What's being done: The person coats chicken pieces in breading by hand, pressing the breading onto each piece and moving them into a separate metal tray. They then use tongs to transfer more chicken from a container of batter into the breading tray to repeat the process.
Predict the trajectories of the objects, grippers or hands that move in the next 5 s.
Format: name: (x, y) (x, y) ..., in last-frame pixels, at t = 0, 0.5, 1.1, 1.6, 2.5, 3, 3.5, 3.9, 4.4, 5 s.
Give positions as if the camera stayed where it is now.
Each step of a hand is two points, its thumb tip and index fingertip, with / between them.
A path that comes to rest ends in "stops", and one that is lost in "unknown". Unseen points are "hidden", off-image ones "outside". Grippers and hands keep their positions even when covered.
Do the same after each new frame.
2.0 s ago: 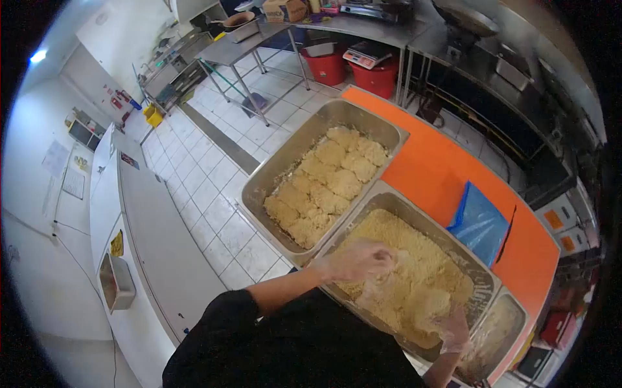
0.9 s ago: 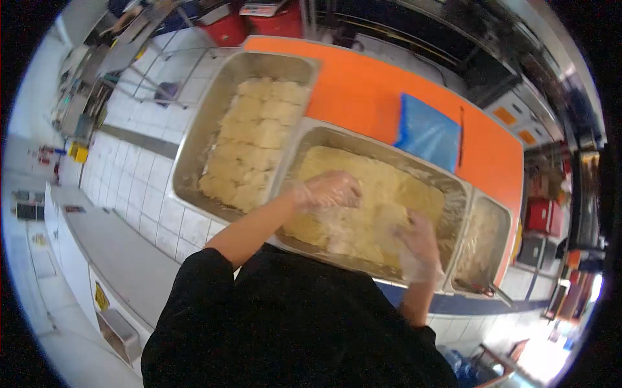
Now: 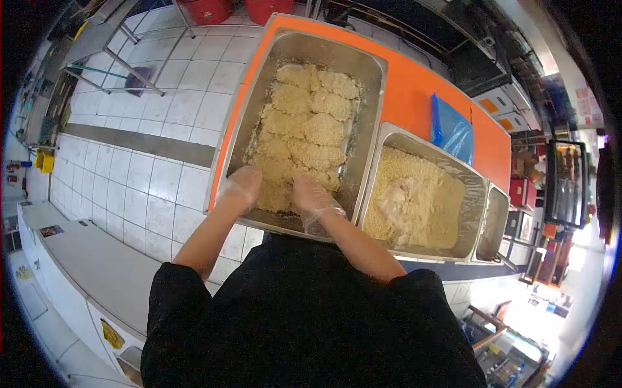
left hand: (257, 186)/(257, 175) (263, 198)/(261, 193) (331, 214)/(328, 203) (327, 211)/(325, 199) (317, 210)/(315, 198) (319, 213)/(319, 199) (338, 206)/(328, 196) (344, 206)/(328, 198) (324, 214)/(310, 201) (317, 212)/(305, 191)
right hand: (288, 194)/(295, 185) (430, 203)/(435, 200) (423, 219)/(419, 209) (443, 240)/(442, 225) (444, 202)/(447, 192) (432, 197)/(443, 182) (429, 199)/(440, 182) (436, 195)/(444, 177) (435, 195)/(441, 178) (433, 218)/(433, 204)

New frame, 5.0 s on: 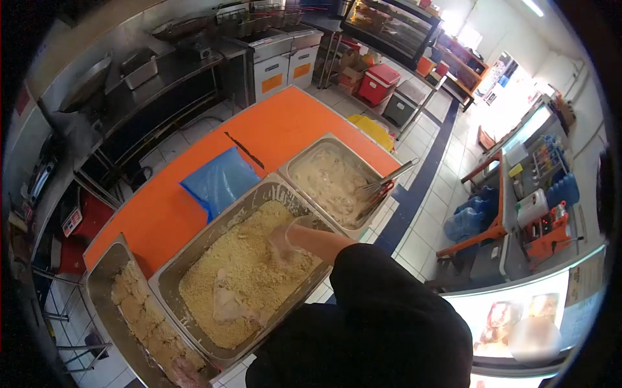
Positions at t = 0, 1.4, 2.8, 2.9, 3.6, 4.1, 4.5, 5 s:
breaded chicken piece: hidden (218, 292) (192, 356) stops
left hand: (191, 364)/(176, 359) (209, 301)/(207, 288) (186, 358)/(187, 352) (186, 358)/(186, 353) (184, 365)/(178, 359) (180, 365)/(173, 361) stops
right hand: (280, 259)/(272, 246) (235, 278)/(231, 273) (189, 352)/(191, 349) (190, 353)/(191, 350) (265, 259)/(262, 251) (240, 265)/(238, 254) (260, 254)/(252, 237) (248, 279)/(244, 273)

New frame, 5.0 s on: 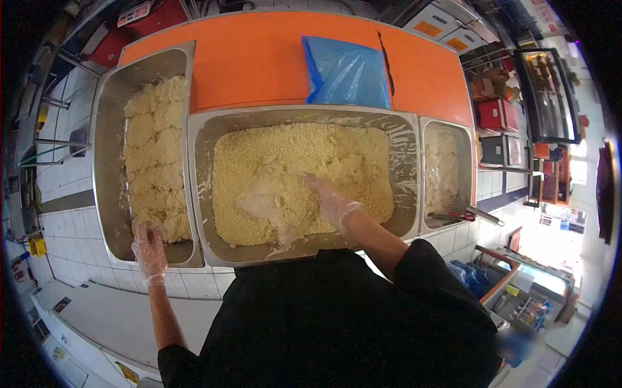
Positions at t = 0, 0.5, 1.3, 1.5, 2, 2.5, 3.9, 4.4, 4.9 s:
breaded chicken piece: hidden hidden hidden hidden hidden hidden (340, 181) (341, 191) (122, 206)
left hand: (155, 231)/(148, 223) (150, 232)/(145, 226) (150, 227)/(146, 224) (150, 227)/(146, 223) (149, 227)/(148, 225) (141, 233)/(138, 226) (331, 202)/(317, 176) (211, 215)/(217, 202) (117, 208)/(122, 194)
right hand: (306, 187)/(302, 175) (347, 165)/(356, 150) (310, 186)/(328, 155) (311, 189)/(328, 157) (322, 180)/(330, 149) (329, 179)/(339, 154) (352, 194)/(345, 175) (344, 196)/(344, 164) (120, 211)/(124, 192)

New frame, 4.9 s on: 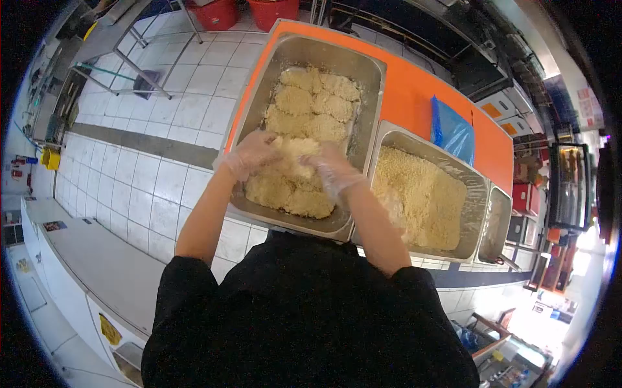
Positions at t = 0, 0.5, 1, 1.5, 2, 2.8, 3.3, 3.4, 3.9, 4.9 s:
breaded chicken piece: (295, 156) (275, 160) (280, 163) stops
breaded chicken piece: hidden hidden hidden hidden (440, 197) (421, 231) (407, 232) (407, 232) hidden hidden
left hand: (287, 155)/(288, 145) (262, 182)/(267, 165) (285, 190)/(290, 169) (313, 199)/(306, 177) (305, 193)/(300, 174) (304, 189)/(298, 173) (302, 188)/(299, 174) (302, 187)/(300, 172) (298, 187)/(295, 172) (295, 186)/(292, 173)
right hand: (302, 159)/(305, 145) (291, 167)/(295, 159) (408, 182)/(410, 180) (426, 201)/(425, 192) (444, 187)/(434, 184) (431, 231)/(421, 216) (420, 232)/(413, 215) (412, 228)/(403, 213) (450, 218)/(454, 205) (428, 212)/(434, 191)

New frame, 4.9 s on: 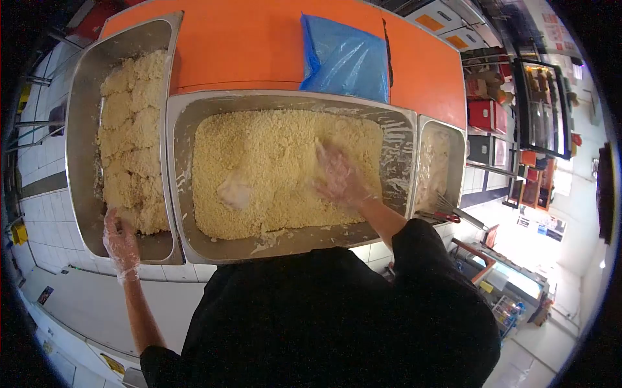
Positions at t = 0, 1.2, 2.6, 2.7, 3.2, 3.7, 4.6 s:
breaded chicken piece: hidden hidden hidden (336, 176) (323, 200) (260, 187) (136, 214)
left hand: (121, 220)/(114, 208) (123, 216)/(116, 207) (111, 263)/(99, 250) (123, 264)/(111, 252) (260, 231)/(253, 186) (266, 197)/(257, 164) (115, 219)/(130, 183)
right hand: (312, 183)/(319, 149) (299, 169)/(301, 132) (334, 180)/(336, 159) (336, 189)/(332, 169) (334, 207)/(334, 176) (320, 190)/(324, 187) (150, 212)/(156, 177)

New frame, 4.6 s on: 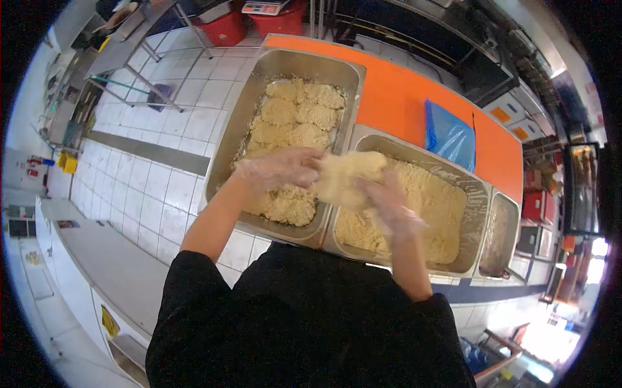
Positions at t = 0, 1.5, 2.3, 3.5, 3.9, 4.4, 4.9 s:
breaded chicken piece: (349, 178) (303, 182) stops
pale battered chicken piece: (370, 211) (370, 211) (370, 211) (435, 210) (427, 202) stops
left hand: (314, 176)/(323, 162) (404, 238)/(403, 224) (266, 190)/(262, 180) (259, 193)/(256, 188) stops
right hand: (356, 182)/(360, 165) (443, 197)/(431, 191) (408, 202)/(399, 189) (437, 213)/(445, 202) (356, 214)/(363, 211) (388, 220)/(381, 208) (385, 217)/(374, 205)

